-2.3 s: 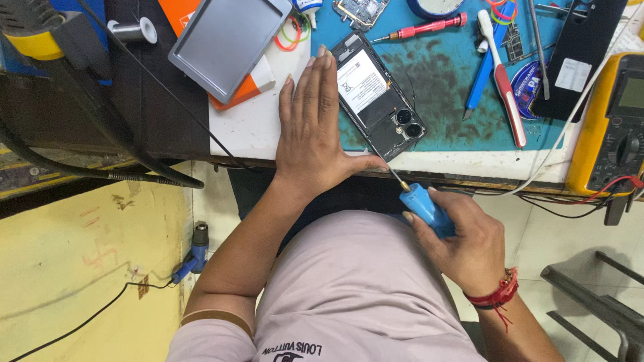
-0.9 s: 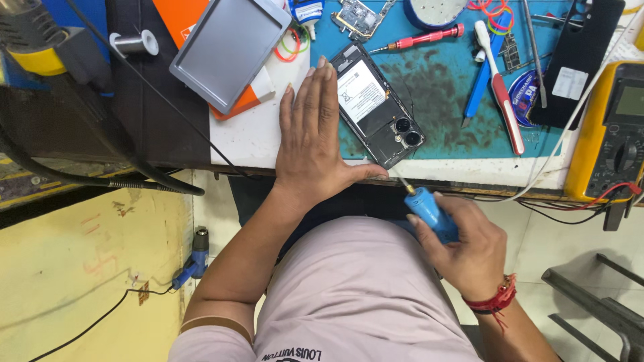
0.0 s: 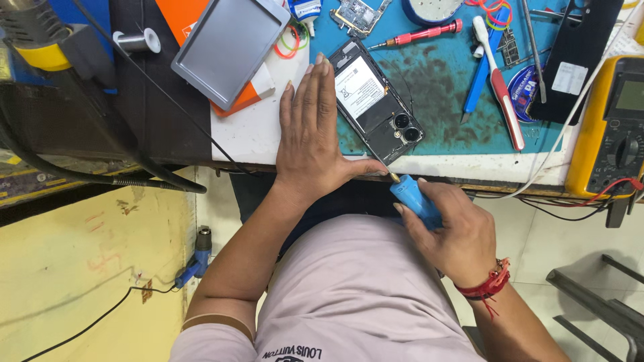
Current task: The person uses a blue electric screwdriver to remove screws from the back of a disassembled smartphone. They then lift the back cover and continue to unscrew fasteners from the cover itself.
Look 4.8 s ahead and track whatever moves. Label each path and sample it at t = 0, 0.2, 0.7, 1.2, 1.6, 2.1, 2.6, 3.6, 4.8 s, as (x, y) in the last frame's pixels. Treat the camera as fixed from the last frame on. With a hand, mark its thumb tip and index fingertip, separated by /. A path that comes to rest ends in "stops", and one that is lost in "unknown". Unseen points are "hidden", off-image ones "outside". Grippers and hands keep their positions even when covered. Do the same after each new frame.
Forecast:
blue electric screwdriver: (418, 203) (416, 201) (409, 194) (402, 182) (394, 173) (378, 154) (407, 126) (381, 144) (386, 130)
left hand: (388, 179)/(326, 70) (386, 180)/(324, 70) (382, 174)/(321, 69) (379, 168)/(312, 66) (370, 159)/(303, 63) (364, 151)/(297, 57) (367, 142)/(304, 62) (367, 141)/(298, 60) (375, 147)/(299, 60)
right hand: (401, 209)/(421, 184) (398, 207)/(418, 182) (392, 202)/(412, 177) (386, 191)/(405, 163) (380, 185)/(399, 153) (367, 167)/(384, 136) (392, 134)/(412, 108) (371, 160)/(388, 126) (386, 156)/(394, 121)

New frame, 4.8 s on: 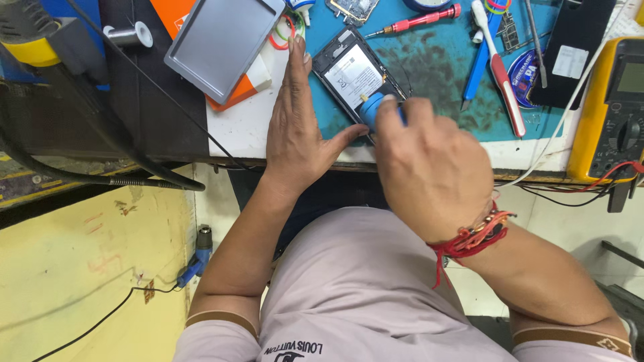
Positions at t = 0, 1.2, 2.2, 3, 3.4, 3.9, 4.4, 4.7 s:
blue electric screwdriver: (382, 116) (432, 127) (438, 115) (424, 110) (428, 116) (440, 131) (450, 145) (457, 156)
disassembled smartphone: (364, 90) (372, 79) (369, 83) (368, 86) (367, 87) (367, 82) stops
left hand: (372, 135)/(292, 46) (361, 112)/(344, 64) (368, 104)/(357, 79) (363, 85)/(367, 43) (362, 88)/(368, 47) (388, 102)/(386, 69) (386, 97)/(386, 68) (383, 97)/(387, 68)
right hand: (383, 142)/(390, 106) (409, 141)/(434, 102) (416, 126)/(444, 93) (405, 119)/(430, 87) (409, 126)/(434, 95) (422, 140)/(448, 110) (433, 152)/(458, 125) (436, 162)/(464, 136)

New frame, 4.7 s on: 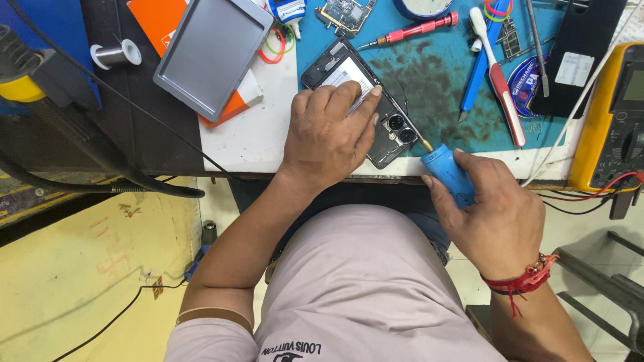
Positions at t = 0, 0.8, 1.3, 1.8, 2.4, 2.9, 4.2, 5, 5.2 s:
blue electric screwdriver: (451, 177) (465, 196) (476, 210) (467, 202) (461, 185) (459, 200) (508, 218) (462, 185) (459, 184)
left hand: (374, 118)/(378, 89) (375, 117)/(378, 90) (375, 117)/(378, 90) (376, 117)/(379, 90) (375, 117)/(379, 90) (377, 150)/(381, 112) (277, 207)/(281, 201) (399, 153)/(380, 83) (397, 151)/(379, 82)
right hand: (429, 183)/(458, 157) (445, 201)/(473, 178) (454, 214)/(485, 191) (446, 204)/(475, 181) (440, 190)/(468, 166) (437, 208)/(466, 182) (477, 220)/(511, 196) (439, 190)/(469, 166) (437, 187)/(465, 165)

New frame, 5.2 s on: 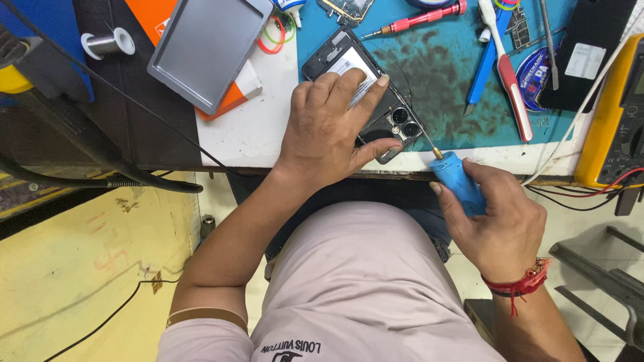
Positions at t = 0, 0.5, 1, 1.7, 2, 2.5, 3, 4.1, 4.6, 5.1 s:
blue electric screwdriver: (460, 184) (441, 163) (427, 139) (414, 129) (410, 125) (403, 125) (376, 137) (377, 159) (403, 183) (404, 189)
disassembled smartphone: (363, 96) (360, 96) (356, 95) (355, 97) (354, 97) (358, 96) (353, 98) (360, 103) (382, 122) (396, 97)
left hand: (398, 150)/(381, 79) (395, 147)/(378, 79) (392, 144)/(372, 77) (387, 140)/(365, 71) (386, 143)/(363, 70) (375, 133)/(342, 66) (364, 138)/(280, 63) (359, 152)/(278, 67) (343, 153)/(323, 48) (365, 167)/(322, 74)
right hand: (438, 187)/(467, 165) (421, 169)/(450, 141) (406, 146)/(436, 115) (393, 139)/(422, 107) (390, 133)/(418, 102) (385, 134)/(410, 101) (368, 159)/(386, 117) (369, 177)/(380, 139) (383, 190)/(404, 160) (385, 194)/(409, 168)

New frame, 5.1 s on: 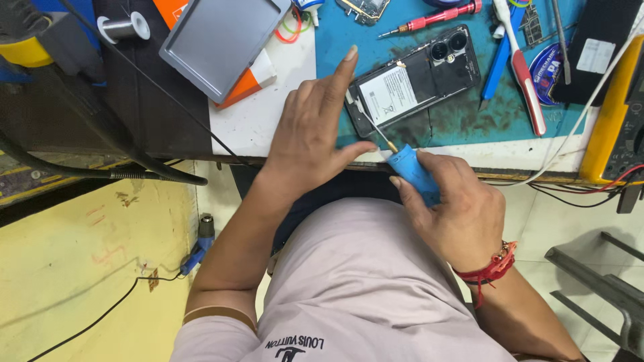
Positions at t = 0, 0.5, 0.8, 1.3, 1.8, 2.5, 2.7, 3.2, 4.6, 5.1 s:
blue electric screwdriver: (416, 176) (419, 196) (425, 209) (418, 197) (422, 200) (399, 185) (407, 183) (407, 181) (414, 190) (430, 212)
right hand: (397, 182)/(421, 156) (401, 202)/(422, 175) (407, 216)/(428, 190) (399, 204)/(423, 177) (405, 209)/(423, 179) (386, 194)/(404, 165) (388, 189)/(412, 161) (395, 194)/(414, 164) (398, 199)/(415, 171) (411, 220)/(431, 193)

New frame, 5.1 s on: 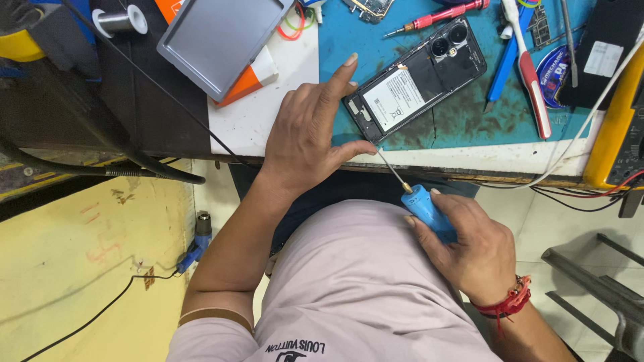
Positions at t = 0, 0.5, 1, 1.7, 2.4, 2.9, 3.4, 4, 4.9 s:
blue electric screwdriver: (431, 215) (419, 206) (407, 190) (437, 217) (435, 216) (429, 220) (476, 205) (593, 107) outside
disassembled smartphone: (415, 80) (413, 81) (416, 81) (415, 81) (417, 83) (418, 84) (430, 89) (436, 105) (412, 111)
black phone back cover with white label: (607, 46) (607, 46) (607, 46) (607, 46) (607, 46) (607, 46) (607, 46) (607, 46) (598, 79)
left hand: (377, 162)/(349, 62) (376, 162)/(348, 61) (377, 163)/(349, 63) (378, 162)/(350, 62) (379, 163)/(353, 63) (380, 168)/(355, 64) (387, 151)/(377, 80) (414, 190)/(408, 136) (460, 163)/(472, 71)
right hand: (412, 223)/(432, 196) (400, 214)/(422, 185) (391, 199)/(412, 170) (421, 224)/(444, 198) (417, 224)/(442, 199) (412, 228)/(429, 200) (465, 209)/(489, 183) (558, 105)/(613, 102) (634, 137)/outside

